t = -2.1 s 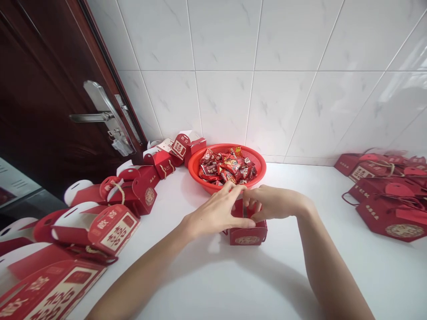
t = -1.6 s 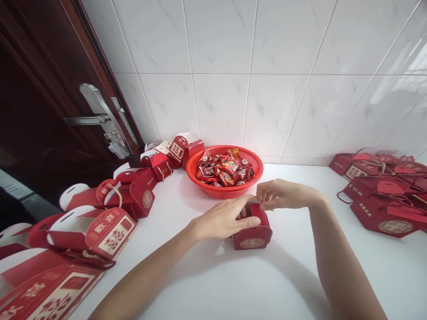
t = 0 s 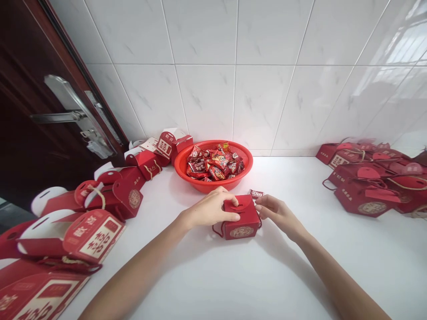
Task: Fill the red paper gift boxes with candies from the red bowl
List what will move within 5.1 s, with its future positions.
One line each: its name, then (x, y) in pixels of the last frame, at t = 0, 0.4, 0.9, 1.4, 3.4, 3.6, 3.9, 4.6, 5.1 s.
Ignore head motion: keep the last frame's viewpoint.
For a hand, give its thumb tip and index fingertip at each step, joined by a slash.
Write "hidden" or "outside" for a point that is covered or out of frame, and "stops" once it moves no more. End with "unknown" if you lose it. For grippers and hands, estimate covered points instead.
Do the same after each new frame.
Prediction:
small red gift box with cord handles: (240, 219) (241, 219) (245, 222) (252, 246) hidden hidden hidden hidden hidden
red gift box with oval window: (184, 142) (184, 142) (184, 142) (184, 142) (184, 142) (184, 142) (184, 142) (179, 143) (173, 142)
left hand: (240, 217)/(237, 208) (239, 218)/(237, 205) (235, 197)/(237, 185) (267, 263)/(283, 211) (256, 237)/(263, 236) (257, 237)/(263, 235) (253, 229)/(257, 229) (180, 143)/(183, 148) (163, 131)/(168, 126)
right hand: (255, 204)/(256, 207) (253, 211)/(253, 213) (280, 194)/(271, 195) (253, 216)/(248, 216) unknown

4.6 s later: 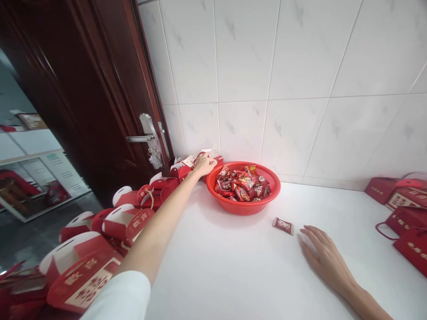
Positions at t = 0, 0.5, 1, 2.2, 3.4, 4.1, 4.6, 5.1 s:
red gift box with oval window: (213, 161) (209, 160) (206, 156) (258, 244) (260, 253) stops
left hand: (214, 161)/(216, 166) (203, 151)/(207, 147) (198, 139)/(205, 136) (250, 217)/(268, 212) (249, 196)/(258, 192) (258, 176)/(249, 180) (261, 174)/(255, 179) (258, 173)/(257, 176)
right hand: (302, 242)/(298, 230) (302, 239)/(297, 233) (301, 238)/(298, 237) (273, 239)/(272, 235) (298, 234)/(293, 218) (293, 228)/(288, 220) (266, 184)/(268, 182) (260, 170)/(261, 172)

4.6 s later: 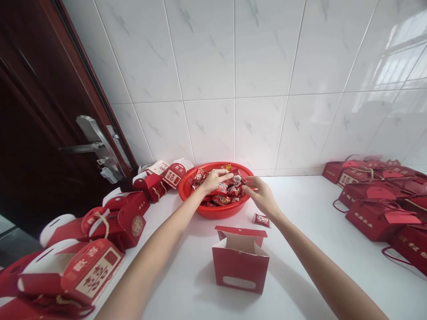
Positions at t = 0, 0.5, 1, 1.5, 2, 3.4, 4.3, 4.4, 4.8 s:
bunch of red-wrapped candies: (236, 179) (234, 174) (244, 172) (243, 173) (241, 174) stops
left hand: (237, 175)/(231, 181) (234, 175)/(233, 178) (233, 188)/(235, 189) (233, 198)/(241, 184) (234, 178)/(229, 176) (238, 164)/(234, 171) (241, 166)/(236, 170) (241, 168)/(237, 170) (240, 164)/(235, 172)
right hand: (242, 186)/(244, 182) (235, 172)/(237, 173) (241, 168)/(244, 171) (241, 169)/(244, 172) (242, 171)/(242, 173) (240, 172)/(243, 171) (237, 176)/(241, 172) (235, 177)/(238, 173) (235, 178)/(238, 173)

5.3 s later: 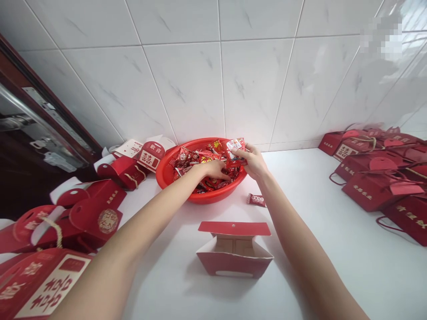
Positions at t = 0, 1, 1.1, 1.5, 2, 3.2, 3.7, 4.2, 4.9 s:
left hand: (231, 181)/(225, 178) (225, 187)/(226, 184) (225, 187)/(225, 185) (223, 187)/(227, 188) (224, 188)/(224, 187) (223, 186)/(222, 184) (222, 182)/(221, 177) (223, 183)/(226, 176) (226, 188)/(232, 182)

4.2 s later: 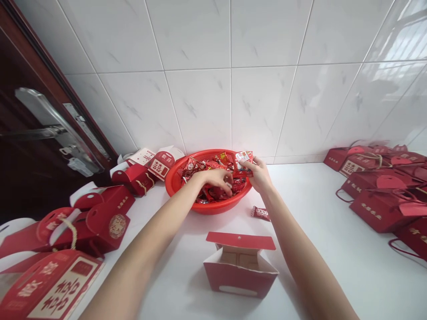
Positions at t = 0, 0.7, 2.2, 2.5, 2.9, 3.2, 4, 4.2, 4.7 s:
left hand: (229, 194)/(232, 187) (231, 199)/(237, 194) (228, 154)/(223, 161) (226, 154)/(225, 154) (233, 154)/(232, 154) (236, 159)/(232, 160) (224, 181)/(226, 169) (230, 172)/(227, 160) (221, 169)/(226, 159)

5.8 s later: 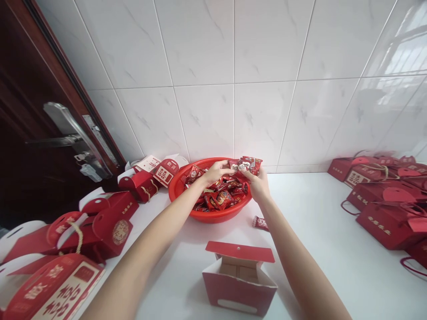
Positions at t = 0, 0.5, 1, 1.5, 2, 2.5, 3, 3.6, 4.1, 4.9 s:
left hand: (238, 171)/(238, 169) (230, 168)/(227, 173) (232, 205)/(235, 207) (229, 209)/(228, 209) unknown

